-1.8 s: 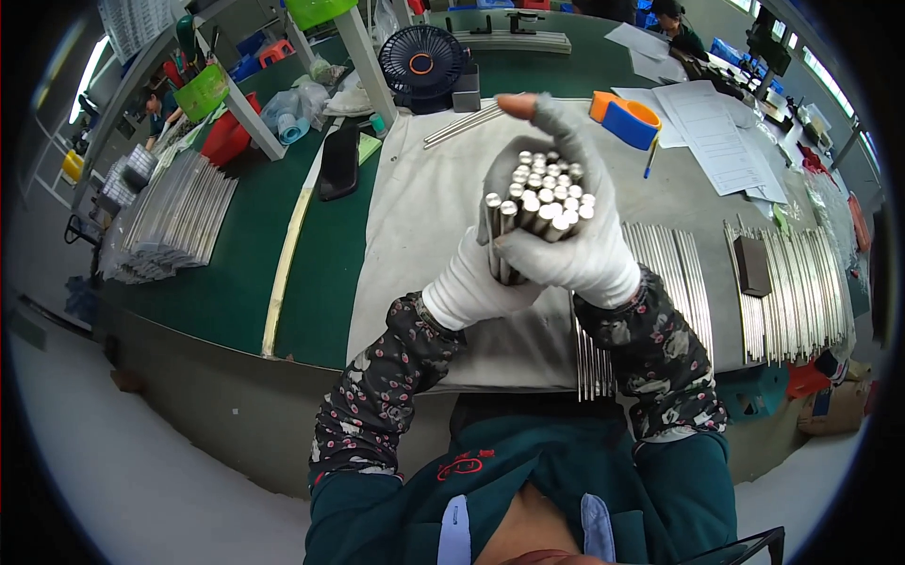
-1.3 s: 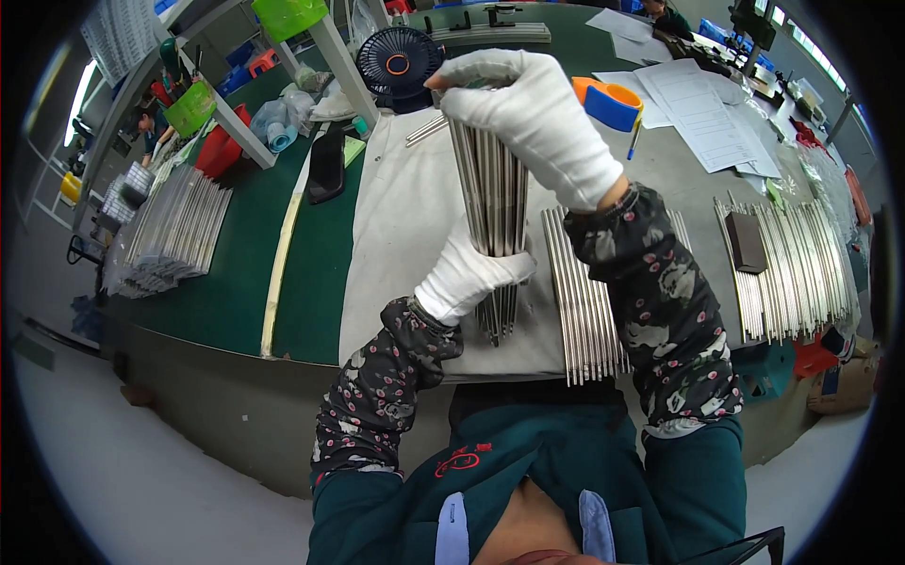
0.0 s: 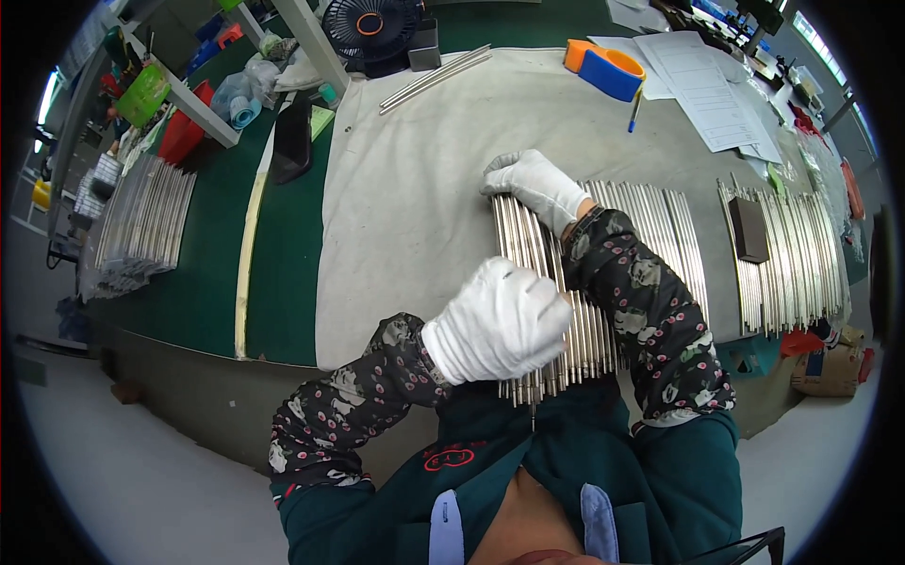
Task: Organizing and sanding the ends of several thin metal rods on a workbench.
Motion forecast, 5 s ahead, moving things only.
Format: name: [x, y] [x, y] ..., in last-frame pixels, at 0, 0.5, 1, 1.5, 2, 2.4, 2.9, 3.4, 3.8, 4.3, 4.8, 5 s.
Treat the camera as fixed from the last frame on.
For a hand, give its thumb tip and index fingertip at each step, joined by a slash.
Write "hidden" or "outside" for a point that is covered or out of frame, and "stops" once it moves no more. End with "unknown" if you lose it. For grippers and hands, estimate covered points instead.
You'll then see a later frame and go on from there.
large bundle of thin metal rods: [529, 275] [502, 276] [455, 292] [443, 276] [446, 287] [443, 286] [441, 284] [455, 283] [456, 283] [460, 282] [445, 283] [439, 280]
left hand: [546, 347]/[542, 296] [517, 370]/[546, 322] [412, 388]/[437, 333] [417, 398]/[386, 302] [482, 413]/[501, 350] [447, 417]/[453, 331] [444, 410]/[439, 329] [467, 405]/[483, 324] [428, 424]/[449, 338] [451, 407]/[451, 322] [434, 411]/[433, 322] [423, 408]/[412, 322]
right hand: [478, 185]/[481, 183] [498, 129]/[510, 123] [509, 375]/[473, 300] [438, 391]/[391, 318] [535, 399]/[515, 317] [515, 410]/[480, 321] [506, 424]/[466, 339] [528, 410]/[500, 335] [520, 419]/[487, 328] [509, 412]/[479, 327] [481, 414]/[451, 330] [461, 416]/[423, 329]

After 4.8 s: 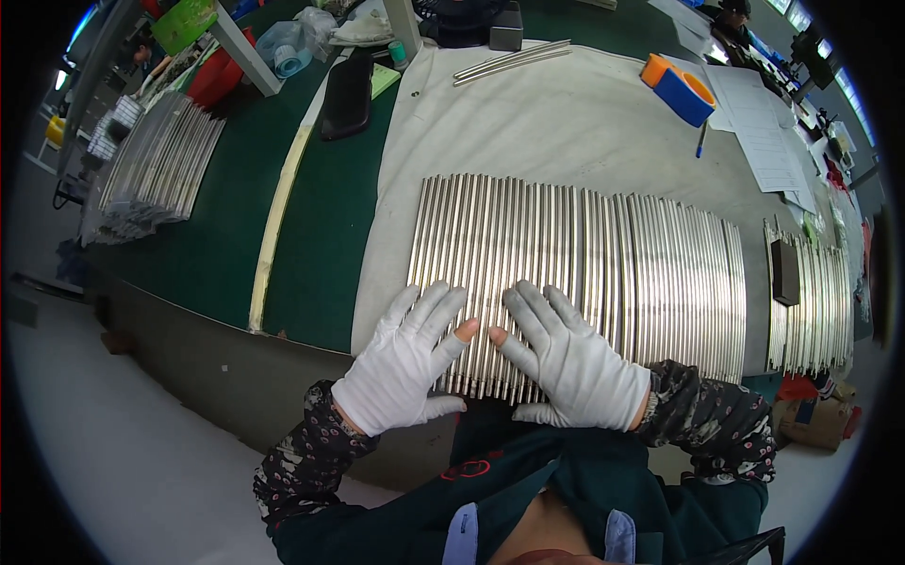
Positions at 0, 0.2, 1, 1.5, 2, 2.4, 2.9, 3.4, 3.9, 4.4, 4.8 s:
large bundle of thin metal rods: [502, 275] [494, 271] [480, 277] [479, 270] [487, 270] [484, 269] [501, 271] [493, 279] stops
row of thin metal rods: [679, 282] [679, 282] [682, 294] [690, 302] [695, 299] [679, 293] [668, 291] [657, 288] [651, 286] [655, 295] [650, 295]
small bunch of thin metal rods: hidden hidden hidden hidden hidden hidden hidden hidden hidden [688, 333] [659, 317]
left hand: [464, 409]/[485, 316] [454, 406]/[461, 313] [500, 430]/[538, 348] [500, 422]/[527, 347] [568, 411]/[601, 350] [560, 410]/[599, 347] [597, 426]/[637, 345] [617, 412]/[667, 346] [619, 418]/[663, 346] [676, 363]/[669, 346] [654, 372]/[650, 366]
right hand: [516, 418]/[500, 327] [495, 419]/[472, 322] [579, 424]/[620, 318] [576, 428]/[599, 335] [639, 398]/[683, 324] [649, 404]/[681, 322] [652, 398]/[679, 319] [674, 405]/[708, 341] [677, 404]/[702, 362] [648, 441]/[678, 410] [659, 385]/[664, 370]

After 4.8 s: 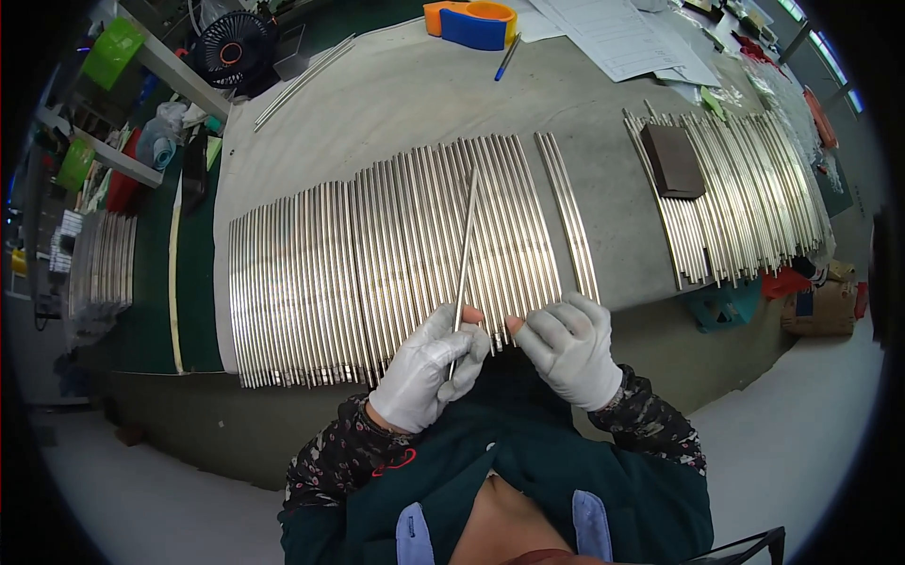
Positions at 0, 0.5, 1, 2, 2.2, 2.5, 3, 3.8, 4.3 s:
row of thin metal rods: [460, 247] [457, 248] [468, 248] [494, 243] [494, 244] [509, 237] stops
small bunch of thin metal rods: [464, 268] [472, 265] [429, 288] [409, 288] [411, 286] [414, 285] [374, 293] [369, 301] [311, 315]
left hand: [470, 330]/[479, 323] [482, 317]/[491, 317] [447, 323]/[454, 322] [427, 332]/[434, 333] [428, 332]/[437, 329] [436, 331]/[448, 318] [409, 345]/[411, 326] [398, 344]/[404, 321] [341, 368]/[353, 351]
right hand: [523, 339]/[513, 322] [521, 362]/[515, 354] [499, 379]/[493, 331] [480, 341]/[471, 332] [475, 347]/[470, 338] [449, 387]/[444, 387] [465, 364]/[448, 330] [425, 420]/[399, 405] [444, 399]/[416, 350]

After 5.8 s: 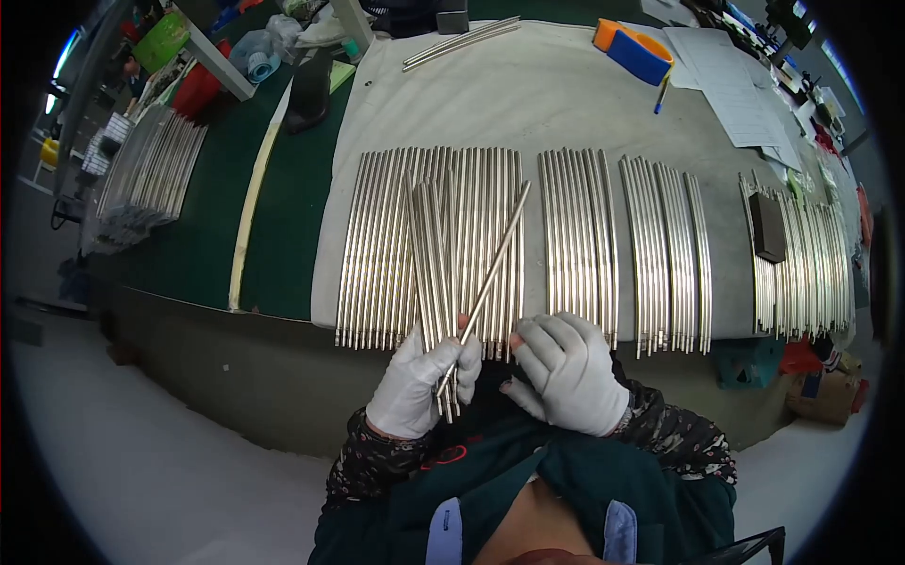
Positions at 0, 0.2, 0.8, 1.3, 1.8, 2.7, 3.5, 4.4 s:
small bunch of thin metal rods: [438, 290] [433, 288] [433, 287] [434, 285] [436, 282] [400, 283] [399, 281] [417, 272]
left hand: [459, 337]/[467, 329] [457, 340]/[465, 329] [467, 342]/[470, 327] [466, 341]/[469, 325] [465, 336]/[471, 320] [431, 341]/[432, 321] [429, 336]/[434, 322] [439, 327]/[443, 310]
right hand: [509, 391]/[513, 337] [500, 369]/[499, 329] [510, 360]/[507, 346] [516, 358]/[509, 336] [504, 371]/[489, 351] [490, 363]/[488, 349] [475, 374]/[478, 365] [451, 390]/[439, 384]

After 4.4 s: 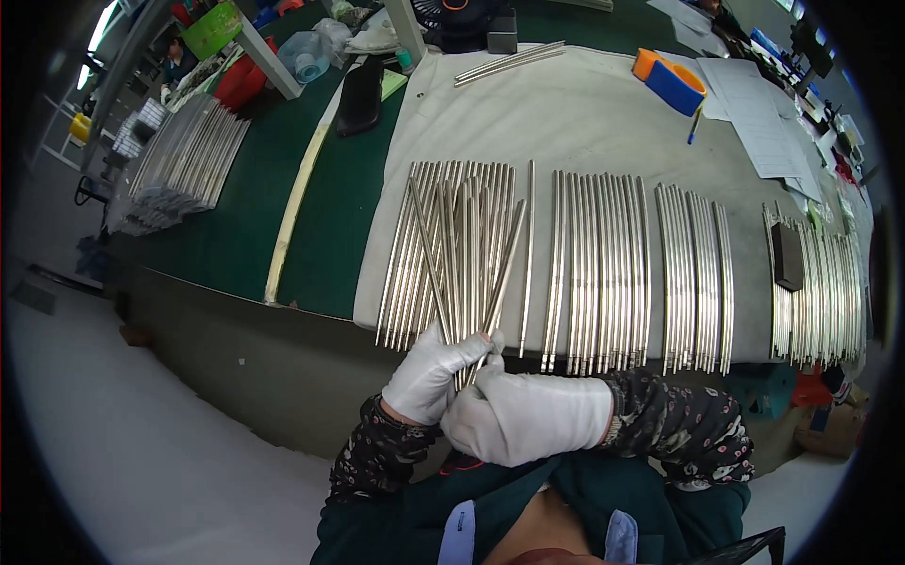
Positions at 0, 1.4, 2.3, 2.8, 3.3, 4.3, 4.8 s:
large bundle of thin metal rods: [445, 251] [445, 251] [445, 251] [445, 251] [445, 251] [460, 253] [478, 263]
small bunch of thin metal rods: [462, 282] [364, 228] [338, 221] [334, 238] [329, 246] [335, 237] [335, 237]
left hand: [482, 335]/[484, 320] [371, 293]/[341, 243] [345, 269]/[315, 234] [325, 285]/[289, 250] [286, 320]/[268, 299] [488, 358]/[455, 274] [481, 374]/[490, 330]
right hand: [484, 399]/[474, 392] [552, 357]/[544, 344] [580, 349]/[579, 343] [600, 335]/[599, 328] [585, 361]/[577, 332] [595, 380]/[592, 310] [591, 378]/[590, 310]

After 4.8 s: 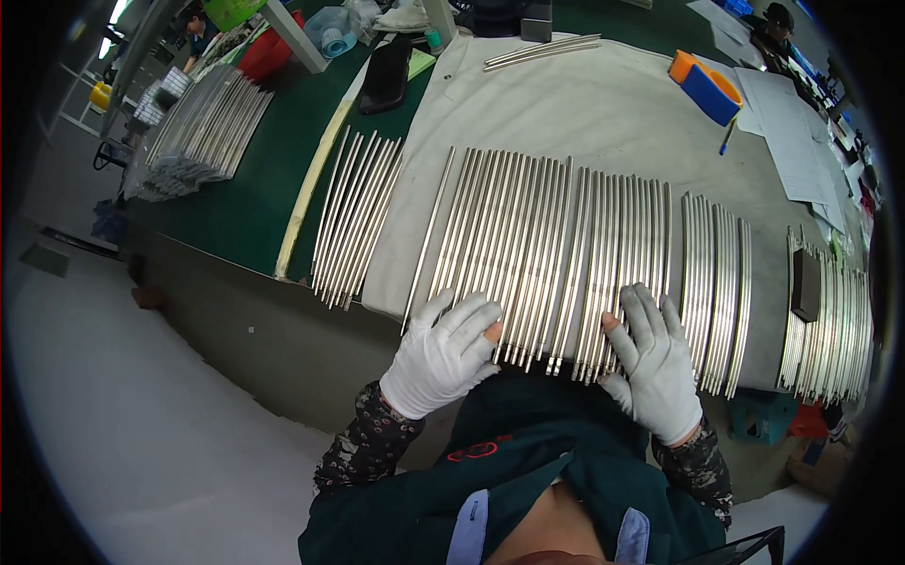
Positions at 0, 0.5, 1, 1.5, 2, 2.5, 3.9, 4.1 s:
single thin metal rod: hidden hidden [462, 251] [396, 229] stops
left hand: [489, 367]/[503, 324] [479, 345]/[483, 344] [417, 325]/[424, 310] [383, 313]/[379, 286] [401, 305]/[387, 286] [450, 320]/[450, 310] [475, 304]/[460, 302] [477, 305]/[462, 306]

